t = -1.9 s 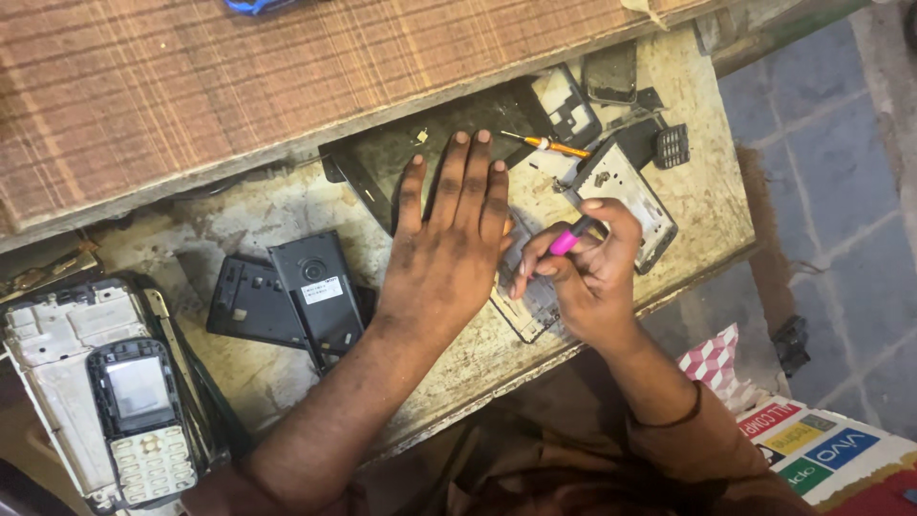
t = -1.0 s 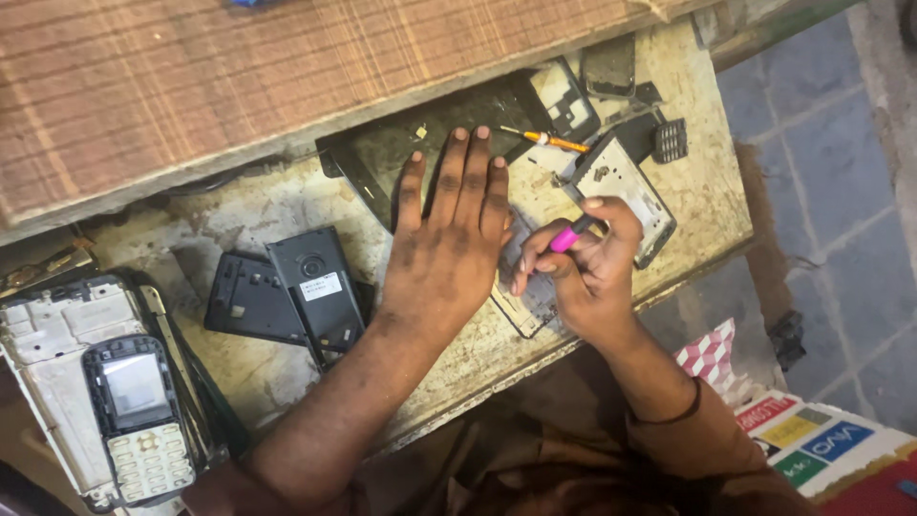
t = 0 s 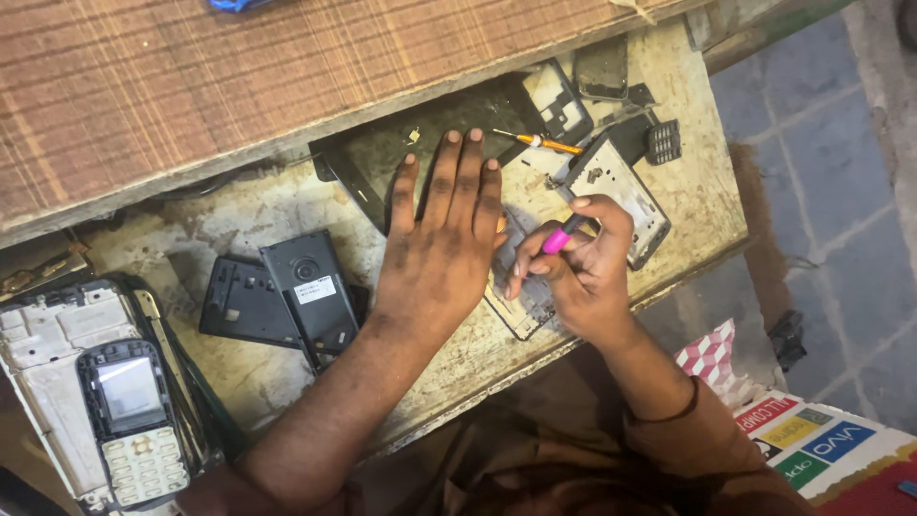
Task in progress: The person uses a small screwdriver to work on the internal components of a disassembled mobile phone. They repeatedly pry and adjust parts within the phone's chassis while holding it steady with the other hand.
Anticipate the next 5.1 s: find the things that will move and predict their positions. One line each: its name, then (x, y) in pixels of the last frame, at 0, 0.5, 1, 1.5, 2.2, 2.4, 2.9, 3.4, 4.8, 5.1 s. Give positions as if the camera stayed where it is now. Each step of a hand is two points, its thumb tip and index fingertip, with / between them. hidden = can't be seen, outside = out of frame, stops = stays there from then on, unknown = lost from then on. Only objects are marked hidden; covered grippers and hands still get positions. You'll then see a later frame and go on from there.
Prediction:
pink and black screwdriver: (555, 242) (554, 246) (557, 242) (556, 243) (574, 323) (579, 319) (580, 327) (583, 316) stops
right hand: (538, 262)/(575, 206) (536, 262)/(572, 210) (541, 261)/(576, 207) (540, 262)/(578, 205) (535, 313)/(535, 293) (540, 307)/(539, 296) (541, 313)/(538, 304) (541, 311)/(533, 298) stops

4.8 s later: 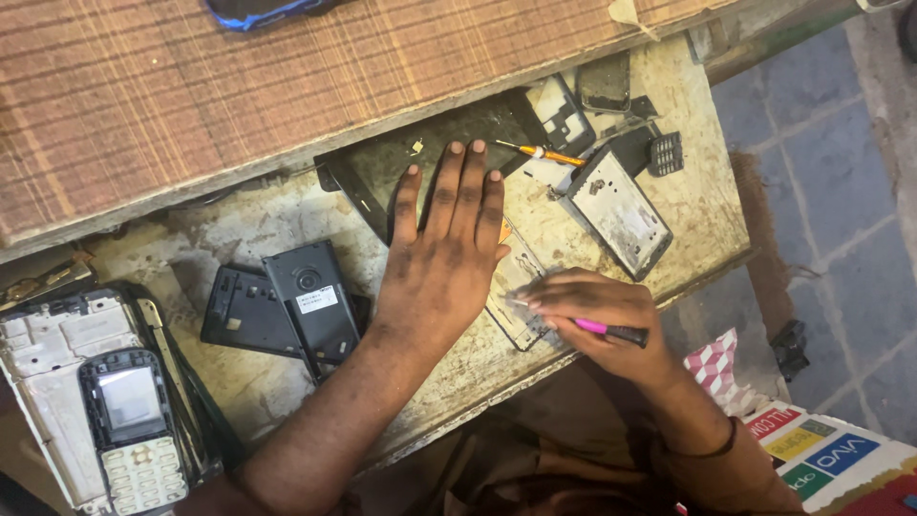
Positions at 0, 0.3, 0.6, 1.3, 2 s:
right hand: (545, 321)/(536, 305) (544, 323)/(533, 309) (545, 322)/(536, 310) (549, 325)/(542, 315) (553, 328)/(551, 319)

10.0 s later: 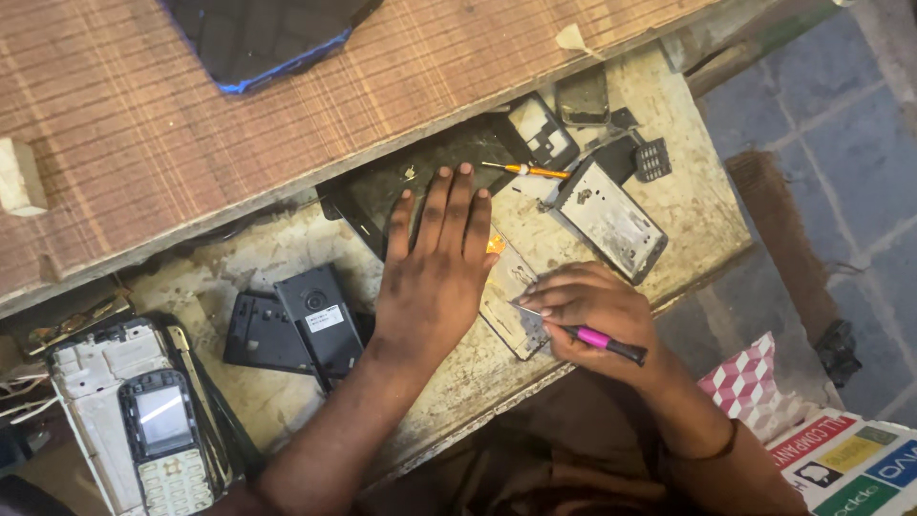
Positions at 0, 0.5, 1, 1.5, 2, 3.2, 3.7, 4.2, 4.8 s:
right hand: (538, 321)/(552, 317) (536, 316)/(548, 309) (543, 318)/(553, 310) (538, 316)/(553, 315) (541, 318)/(556, 315) (539, 319)/(554, 313) (538, 316)/(554, 313) (537, 318)/(549, 315) (529, 315)/(537, 307)

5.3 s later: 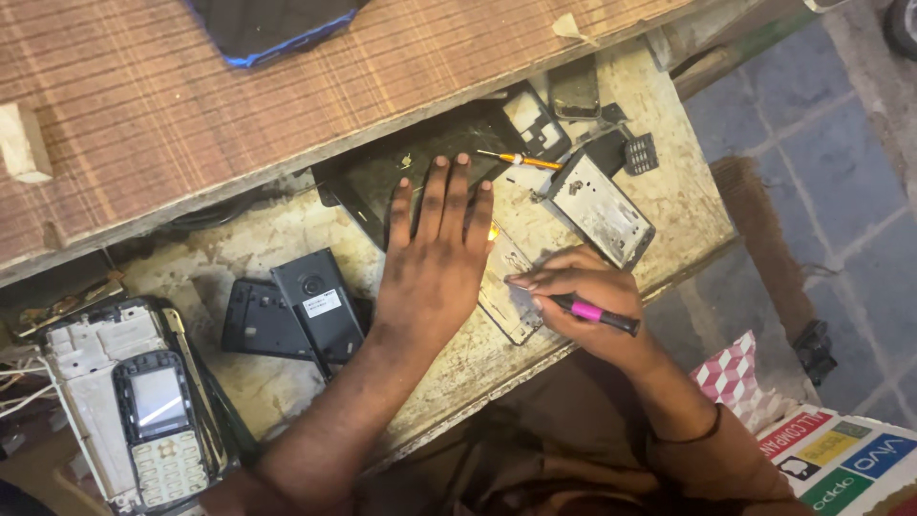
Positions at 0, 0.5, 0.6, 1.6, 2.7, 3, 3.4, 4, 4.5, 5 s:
pink and black screwdriver: (580, 308) (573, 304) (572, 304) (578, 306) (567, 315) (584, 302) (594, 302) (614, 295) (599, 292) (589, 293)
left hand: (488, 238)/(479, 183) (478, 240)/(477, 182) (479, 241)/(477, 182) (481, 240)/(477, 183) (479, 241)/(476, 183) (477, 238)/(478, 184) (480, 244)/(487, 223) (496, 293)/(490, 285) (482, 298)/(494, 283) (481, 294)/(484, 285)
right hand: (535, 298)/(537, 290) (528, 296)/(528, 286) (528, 296)/(527, 285) (527, 298)/(533, 290) (517, 302)/(520, 289) (529, 301)/(534, 283) (542, 328)/(543, 283) (567, 297)/(565, 256) (550, 302)/(555, 255) (540, 315)/(540, 260)

